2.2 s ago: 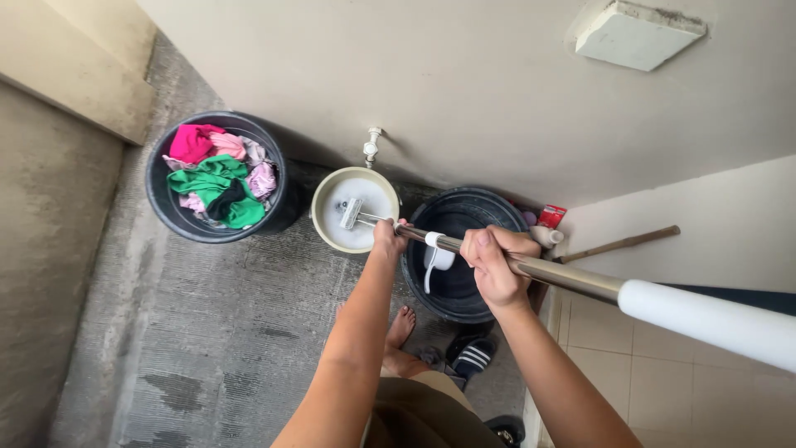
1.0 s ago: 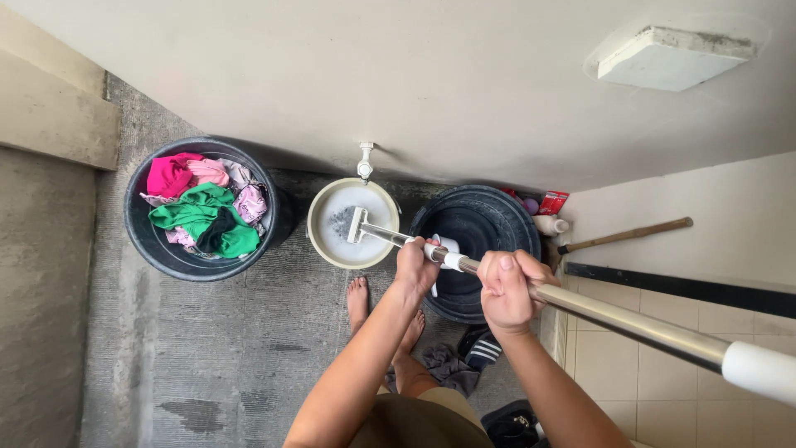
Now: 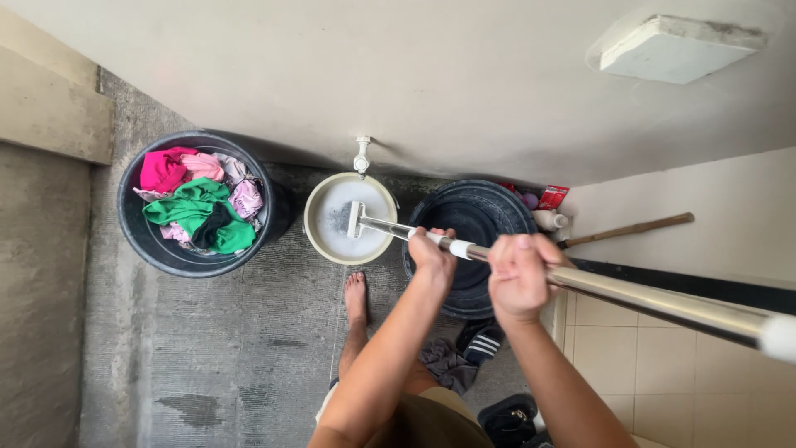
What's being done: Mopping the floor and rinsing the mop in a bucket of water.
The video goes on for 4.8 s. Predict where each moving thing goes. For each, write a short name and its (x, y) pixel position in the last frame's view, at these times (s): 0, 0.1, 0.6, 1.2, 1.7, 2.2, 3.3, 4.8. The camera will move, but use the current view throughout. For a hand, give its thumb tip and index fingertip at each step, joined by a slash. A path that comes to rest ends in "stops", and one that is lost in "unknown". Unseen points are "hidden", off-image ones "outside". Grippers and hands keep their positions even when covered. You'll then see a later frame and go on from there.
flat mop with steel and white handle: (460, 249) (451, 253) (461, 281) (471, 275) (449, 278) (484, 285) (529, 303) (509, 328)
left hand: (419, 227)/(425, 228) (416, 229)/(421, 230) (380, 230)/(383, 228) (392, 228)/(397, 228) (393, 230)/(397, 230) (379, 231)/(385, 230) (388, 233)/(389, 230) (393, 238)/(394, 235)
right hand: (523, 238)/(524, 267) (515, 242)/(516, 271) (529, 298)/(522, 305) (542, 295)/(548, 317) (504, 312)/(507, 331) (603, 341)/(608, 373) (769, 395)/(763, 426) (663, 446)/outside

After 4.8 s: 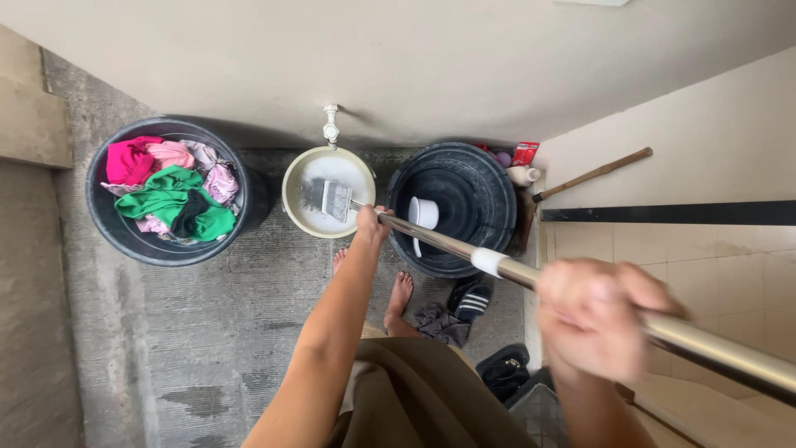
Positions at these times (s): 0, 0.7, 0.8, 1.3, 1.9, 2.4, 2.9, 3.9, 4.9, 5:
flat mop with steel and white handle: (488, 261) (452, 223) (457, 218) (451, 212) (448, 221) (459, 212) (448, 224) (426, 234) (430, 238) (424, 234)
left hand: (374, 204)/(374, 201) (410, 198)/(418, 198) (416, 190)/(425, 192) (414, 200)/(422, 199) (392, 191)/(398, 192) (428, 191)/(436, 193) (403, 197)/(405, 196) (390, 210)/(394, 208) (380, 206)/(387, 206) (390, 208)/(394, 208)
right hand: (606, 296)/(620, 303) (503, 233)/(512, 254) (514, 225)/(513, 236) (500, 197)/(515, 222) (495, 219)/(497, 238) (506, 199)/(518, 231) (489, 214)/(501, 250) (464, 234)/(472, 258) (470, 248)/(481, 270) (458, 239)/(465, 255)

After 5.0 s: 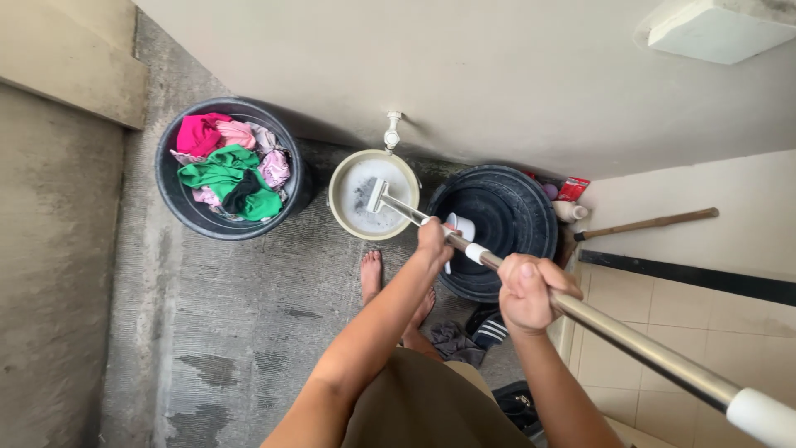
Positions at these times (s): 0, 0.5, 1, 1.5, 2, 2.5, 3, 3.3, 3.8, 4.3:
flat mop with steel and white handle: (475, 253) (541, 288) (486, 261) (496, 251) (565, 294) (480, 251) (579, 303) (517, 272) (490, 256) (565, 289)
left hand: (438, 219)/(442, 220) (414, 208)/(418, 209) (420, 215)/(425, 215) (440, 213)/(443, 213) (414, 212)/(416, 210) (437, 216)/(440, 216) (417, 208)/(422, 208) (422, 214)/(424, 213) (433, 213)/(435, 213) (415, 214)/(415, 210)
right hand: (527, 267)/(531, 284) (713, 373)/(705, 406) (559, 282)/(559, 296) (568, 260)/(574, 289) outside/(787, 387) (536, 266)/(540, 288) (694, 341)/(703, 363) (621, 309)/(627, 328) (563, 277)/(569, 295) unknown

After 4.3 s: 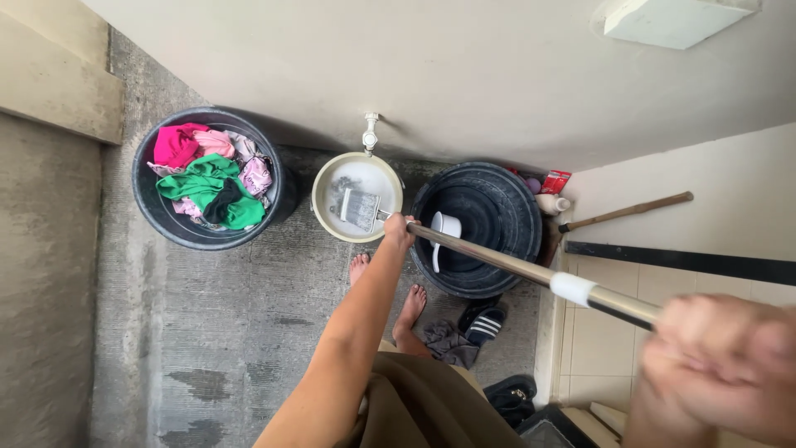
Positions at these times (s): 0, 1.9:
flat mop with steel and white handle: (553, 281) (636, 305)
left hand: (402, 216)/(402, 213) (473, 220)/(482, 227)

